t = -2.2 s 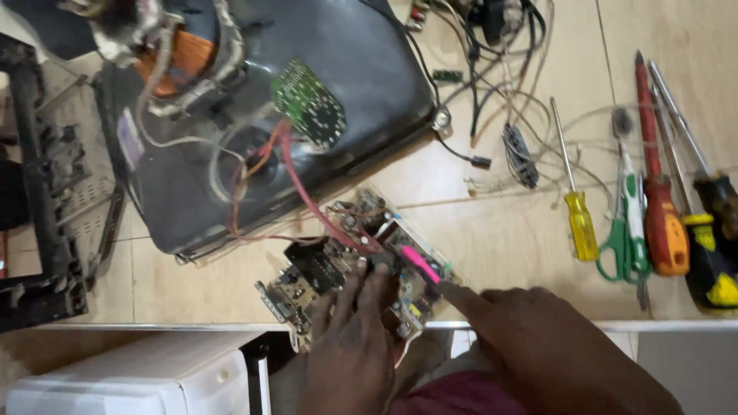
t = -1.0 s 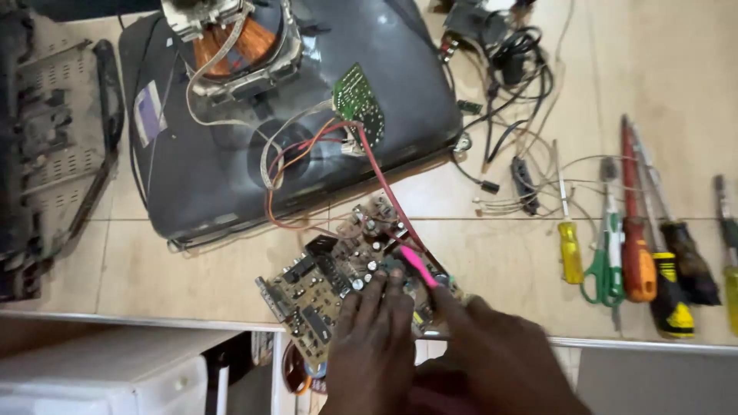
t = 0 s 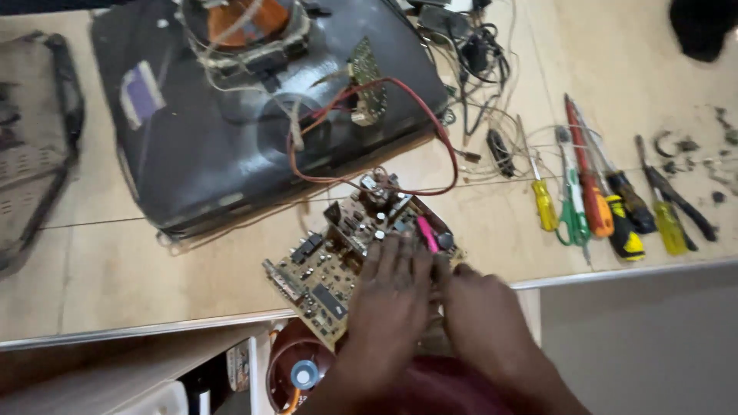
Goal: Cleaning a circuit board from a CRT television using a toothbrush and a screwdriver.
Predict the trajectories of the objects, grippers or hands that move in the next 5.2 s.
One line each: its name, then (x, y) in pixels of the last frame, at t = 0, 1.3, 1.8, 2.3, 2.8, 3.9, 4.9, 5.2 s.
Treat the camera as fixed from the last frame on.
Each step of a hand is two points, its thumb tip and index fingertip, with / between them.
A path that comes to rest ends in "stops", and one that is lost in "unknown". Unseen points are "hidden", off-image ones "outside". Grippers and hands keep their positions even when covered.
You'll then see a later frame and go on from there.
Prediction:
pink toothbrush: (434, 247) (394, 261) (394, 277) (420, 298) (414, 282) (419, 275) (420, 299) (426, 306)
large brown circuit board: (360, 257) (370, 248) (373, 250) (371, 250) (373, 254) stops
left hand: (428, 289)/(418, 244) (388, 270)/(318, 212) (388, 268)/(313, 211) (387, 270)/(314, 212) (389, 269)/(319, 213) stops
right hand: (457, 305)/(439, 267) (424, 330)/(402, 276) (428, 343)/(402, 281) (461, 361)/(430, 299) (463, 334)/(430, 283) (468, 326)/(431, 284) (464, 333)/(432, 297) (473, 356)/(438, 313)

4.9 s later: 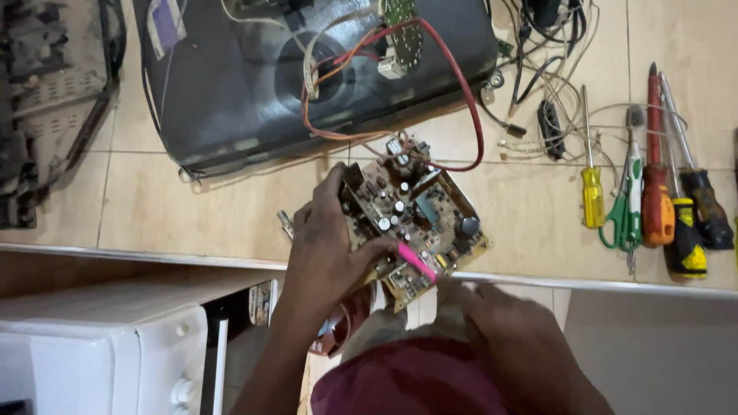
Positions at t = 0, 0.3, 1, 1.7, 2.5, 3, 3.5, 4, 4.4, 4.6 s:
pink toothbrush: (431, 276) (436, 284) (478, 270) (481, 298) (437, 251) (425, 234) (430, 250) (424, 235) (416, 222) (438, 245)
large brown circuit board: (387, 224) (390, 224) (391, 222) (390, 223) (377, 218) (379, 221) (376, 222) (376, 214) stops
right hand: (472, 319)/(445, 277) (477, 344)/(448, 294) (529, 320)/(487, 277) (521, 353)/(492, 304) (449, 307)/(427, 266) (435, 268)/(421, 267) (437, 279)/(435, 287) (433, 271)/(429, 278) (425, 256)/(416, 265) (445, 276)/(439, 291)

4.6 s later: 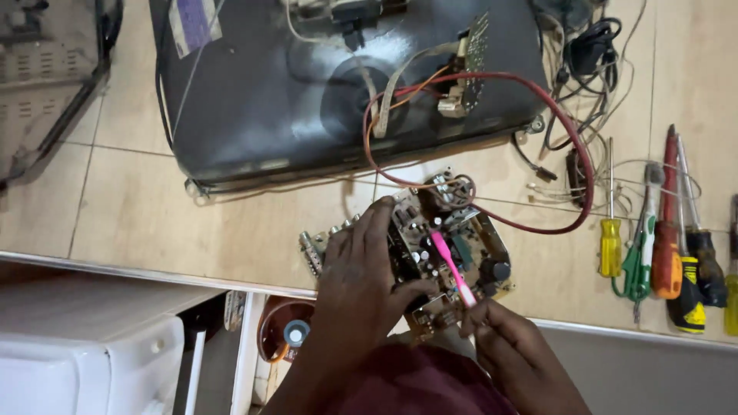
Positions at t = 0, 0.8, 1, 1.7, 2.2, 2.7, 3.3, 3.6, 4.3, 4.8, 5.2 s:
pink toothbrush: (464, 288) (437, 278) (438, 287) (437, 258) (431, 267) (419, 244) (427, 272) (418, 250) (413, 264) (491, 275) (415, 266)
large brown circuit board: (412, 255) (407, 257) (406, 259) (414, 257) (418, 255) (418, 256) (422, 256) (424, 251) stops
left hand: (439, 289)/(384, 206) (436, 291)/(381, 207) (435, 292)/(381, 210) (433, 291)/(377, 206) (433, 287)/(378, 207) (430, 288)/(377, 206) (429, 288)/(372, 201) stops
right hand: (471, 322)/(463, 337) (448, 315)/(437, 324) (447, 312)/(444, 330) (448, 318)/(444, 266) (430, 339)/(440, 274) (427, 310)/(428, 257) (449, 308)/(431, 269) (434, 314)/(427, 256) (423, 338)/(418, 268) (522, 325)/(492, 284) (434, 324)/(419, 273)

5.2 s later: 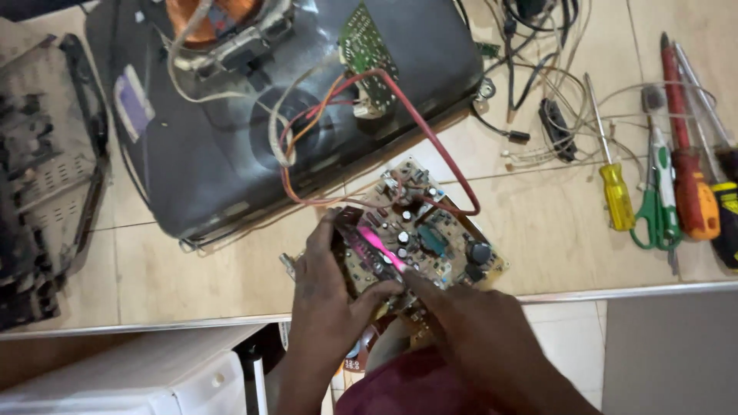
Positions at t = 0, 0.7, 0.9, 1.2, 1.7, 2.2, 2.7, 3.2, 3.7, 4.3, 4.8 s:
pink toothbrush: (400, 266) (381, 272) (389, 269) (404, 270) (428, 261) (423, 235) (412, 244) (400, 250) (397, 255) (399, 240) (453, 291)
large brown circuit board: (393, 252) (396, 255) (399, 250) (399, 249) (396, 251) (386, 257) (385, 262) (378, 263) (377, 267) (379, 262) (388, 259)
left hand: (400, 289)/(327, 217) (397, 286)/(329, 211) (393, 283)/(326, 213) (396, 281)/(310, 208) (397, 280)/(336, 206) (402, 282)/(329, 210) (399, 292)/(338, 220) (395, 286)/(335, 213) (394, 285)/(332, 210) (395, 287)/(336, 215) (391, 286)/(331, 210)
right hand: (430, 322)/(406, 272) (425, 305)/(393, 266) (424, 294)/(395, 266) (431, 303)/(408, 268) (471, 307)/(449, 299) (413, 255)/(402, 244) (390, 251)/(395, 245) (382, 263)/(384, 248) (388, 257)/(389, 260) (392, 253)/(367, 249) (465, 321)/(428, 308)

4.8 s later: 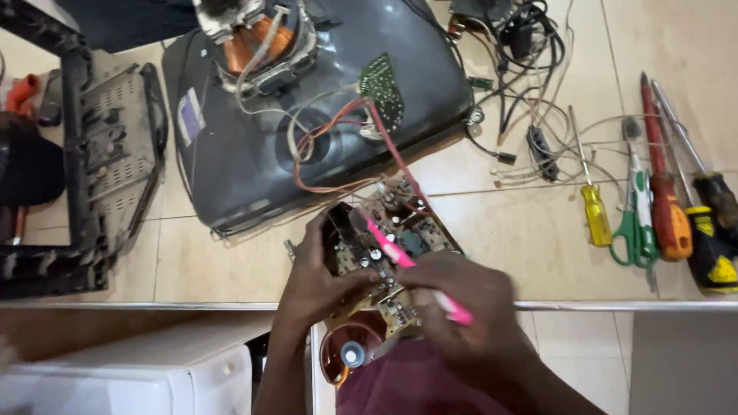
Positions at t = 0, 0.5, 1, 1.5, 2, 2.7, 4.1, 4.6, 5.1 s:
pink toothbrush: (411, 267) (430, 255) (444, 333) (428, 323) (416, 315) (411, 291) (405, 318) (403, 310) (411, 304)
left hand: (375, 276)/(331, 209) (379, 276)/(332, 216) (368, 269)/(333, 216) (349, 225)/(345, 203) (346, 223)/(338, 203) (343, 222)/(336, 200) (340, 221)/(329, 199) (344, 223)/(329, 189) (341, 223)/(332, 209)
right hand: (417, 290)/(391, 281) (446, 294)/(417, 281) (455, 310)/(433, 304) (424, 341)/(419, 308) (445, 339)/(431, 300) (430, 315)/(414, 313) (428, 379)/(408, 346) (421, 368)/(402, 334) (438, 363)/(411, 325)

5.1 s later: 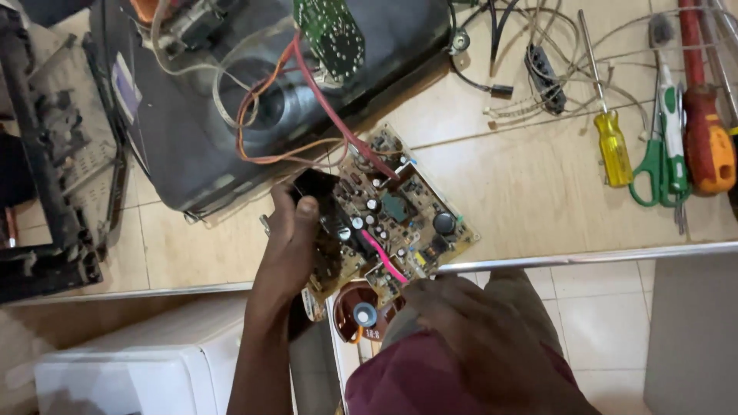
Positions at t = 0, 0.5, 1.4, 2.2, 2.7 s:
pink toothbrush: (399, 276) (409, 283) (391, 280) (352, 312) (393, 299)
large brown circuit board: (364, 221) (363, 224) (329, 254) (322, 262) (319, 261)
left hand: (303, 197)/(302, 178) (302, 200)/(300, 166) (281, 219)/(298, 192) (281, 231)/(290, 191) (281, 230)/(304, 201)
right hand: (432, 338)/(400, 299) (446, 333)/(420, 306) (400, 294)/(405, 280) (346, 325)/(363, 309) (412, 296)/(427, 278)

